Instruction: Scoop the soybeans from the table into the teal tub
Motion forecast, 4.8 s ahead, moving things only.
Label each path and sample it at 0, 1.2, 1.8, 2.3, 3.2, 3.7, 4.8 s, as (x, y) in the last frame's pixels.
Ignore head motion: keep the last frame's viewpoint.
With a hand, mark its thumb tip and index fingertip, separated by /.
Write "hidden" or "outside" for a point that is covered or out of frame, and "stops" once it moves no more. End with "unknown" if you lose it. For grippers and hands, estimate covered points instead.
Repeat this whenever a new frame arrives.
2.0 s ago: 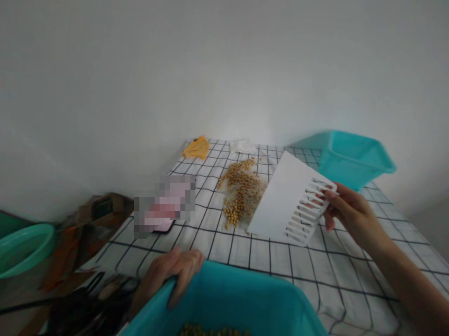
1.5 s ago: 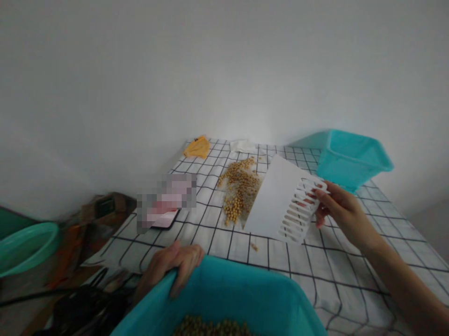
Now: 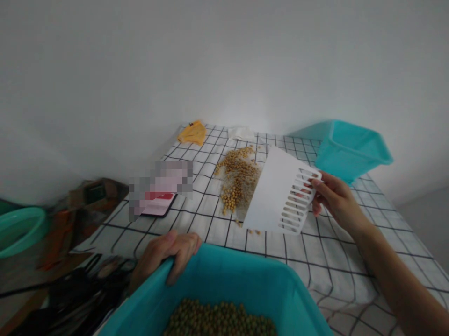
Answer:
white slotted plastic scraper: (281, 192) (285, 182) (278, 184) (271, 195) (267, 211) (264, 213) (276, 190)
right hand: (310, 181)/(306, 185) (313, 175)/(311, 182) (307, 176)/(304, 182) (298, 184)/(296, 192) (296, 192)/(293, 200) (295, 201)/(290, 207) (304, 183)/(301, 188)

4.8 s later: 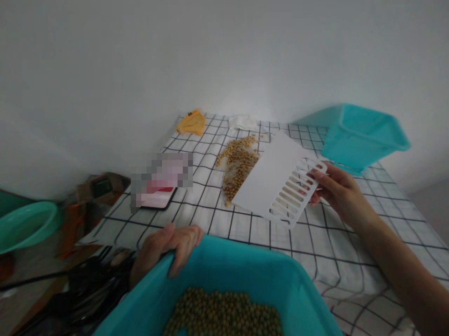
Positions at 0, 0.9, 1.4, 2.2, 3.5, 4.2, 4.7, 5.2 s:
white slotted plastic scraper: (281, 180) (285, 173) (290, 174) (280, 185) (300, 163) (292, 164) (288, 167) (299, 163)
teal tub with soybeans: (221, 290) (220, 289) (220, 289) (221, 289) (221, 289) (221, 287) (221, 288) (230, 292)
left hand: (173, 223)/(169, 276) (172, 221)/(170, 277) (170, 220)/(167, 275) (172, 224)/(171, 279) (170, 221)/(168, 275) (170, 225)/(168, 278) (171, 225)/(170, 279) (186, 232)/(178, 287)
right hand: (311, 172)/(308, 178) (311, 169)/(307, 170) (319, 166)/(316, 171) (311, 173)/(309, 179) (330, 161)/(327, 168) (323, 164)/(318, 170) (317, 167)/(315, 172) (331, 162)/(328, 168)

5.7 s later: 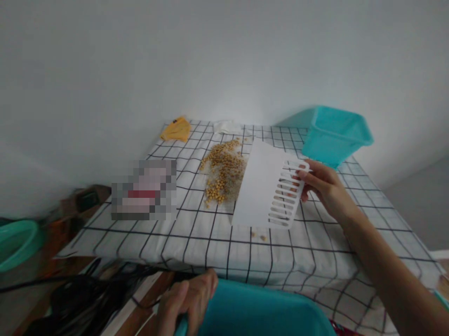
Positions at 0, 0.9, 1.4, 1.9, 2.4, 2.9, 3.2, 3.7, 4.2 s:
white slotted plastic scraper: (269, 187) (271, 176) (270, 170) (259, 170) (254, 172) (254, 172) (253, 175) (252, 174) (250, 177)
teal tub with soybeans: (249, 315) (209, 296) (205, 287) (203, 279) (201, 279) (202, 280) (201, 280) (203, 278) (204, 273)
left hand: (183, 280)/outside (133, 252)/(136, 312) (126, 245)/(145, 299) (133, 236)/(142, 294) (141, 232)/(147, 293) (138, 233)/(144, 294) (140, 233)/(147, 294) (142, 229)/(142, 293) (141, 231)/(141, 295)
right hand: (295, 173)/(293, 178) (299, 166)/(296, 171) (295, 161)/(292, 166) (281, 159)/(281, 165) (279, 160)/(279, 167) (279, 161)/(279, 167) (278, 163)/(278, 169) (278, 162)/(277, 168) (276, 164)/(276, 173)

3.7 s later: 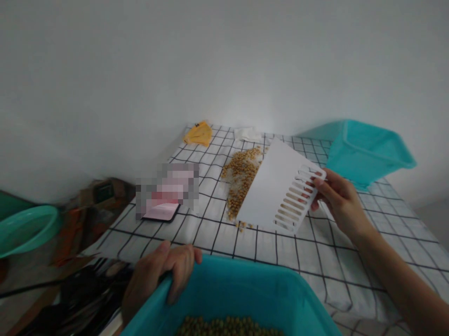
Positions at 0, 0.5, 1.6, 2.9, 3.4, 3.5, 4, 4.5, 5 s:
white slotted plastic scraper: (280, 188) (278, 191) (278, 190) (275, 192) (273, 194) (273, 194) (261, 216) (268, 212) (266, 210)
right hand: (312, 179)/(308, 184) (310, 181)/(308, 189) (311, 181)/(309, 189) (308, 183)/(304, 191) (306, 185)/(302, 192) (304, 185)/(301, 192) (289, 198)/(284, 204) (300, 192)/(295, 197) (292, 193)/(291, 201)

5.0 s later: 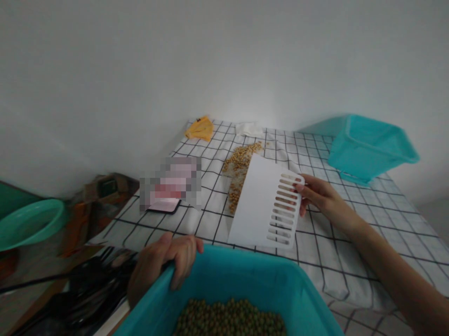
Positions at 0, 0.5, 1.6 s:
white slotted plastic scraper: (266, 203) (289, 175) (278, 188)
teal tub with soybeans: (229, 295) (225, 297) (227, 309)
left hand: (172, 233)/(171, 295) (157, 229)/(156, 294) (177, 234)/(172, 292)
right hand: (292, 187)/(291, 194) (317, 168)/(315, 175) (303, 178)/(303, 183)

